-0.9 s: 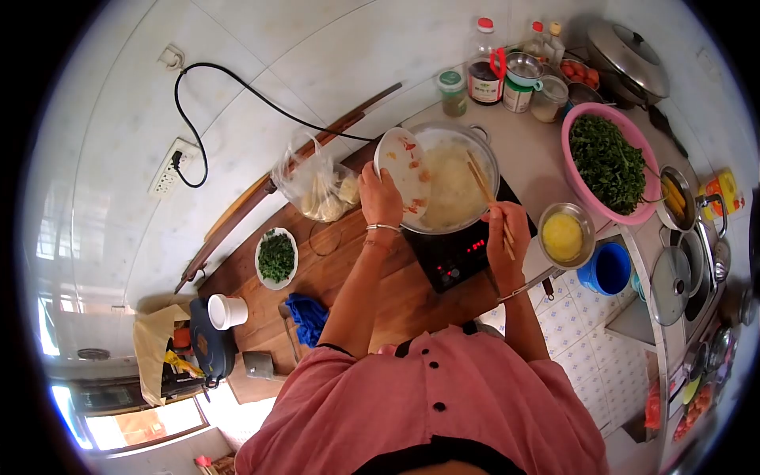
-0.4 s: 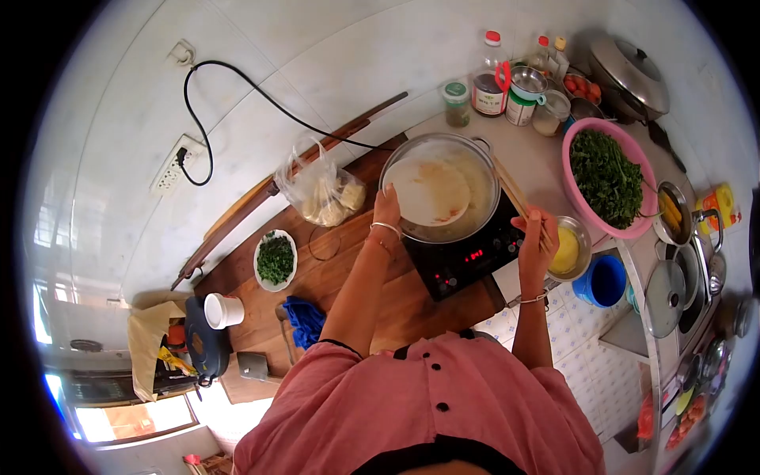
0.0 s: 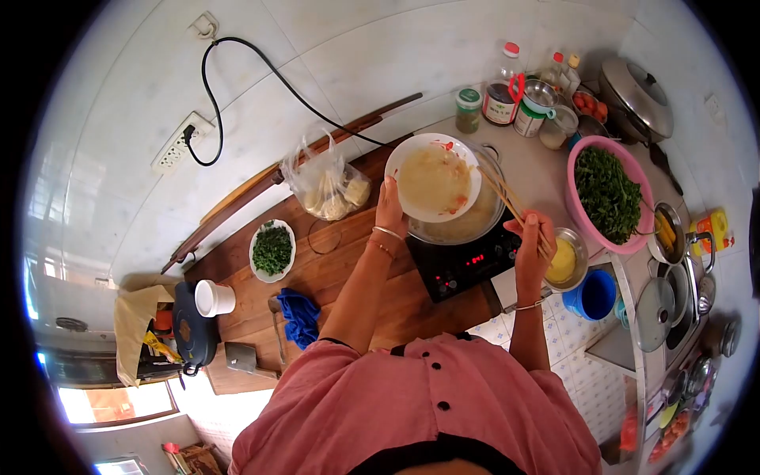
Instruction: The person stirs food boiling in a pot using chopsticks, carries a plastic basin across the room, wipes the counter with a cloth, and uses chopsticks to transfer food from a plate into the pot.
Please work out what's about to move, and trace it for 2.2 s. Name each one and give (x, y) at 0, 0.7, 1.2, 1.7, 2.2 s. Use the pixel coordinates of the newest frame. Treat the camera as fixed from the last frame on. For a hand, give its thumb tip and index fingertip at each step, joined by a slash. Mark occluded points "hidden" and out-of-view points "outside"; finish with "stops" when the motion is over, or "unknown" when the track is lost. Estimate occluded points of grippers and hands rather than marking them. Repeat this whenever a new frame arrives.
white plate with red pattern: (432, 178) (424, 164) (416, 168) stops
pair of wooden chopsticks: (517, 213) (469, 229) (500, 208) (465, 228) (472, 219)
left hand: (386, 175)/(401, 167) (405, 166)/(395, 152) (397, 169)/(388, 155) stops
right hand: (532, 216)/(525, 213) (479, 231)/(474, 229) (507, 213)/(502, 212) (481, 226)/(472, 226) (480, 222)/(479, 221)

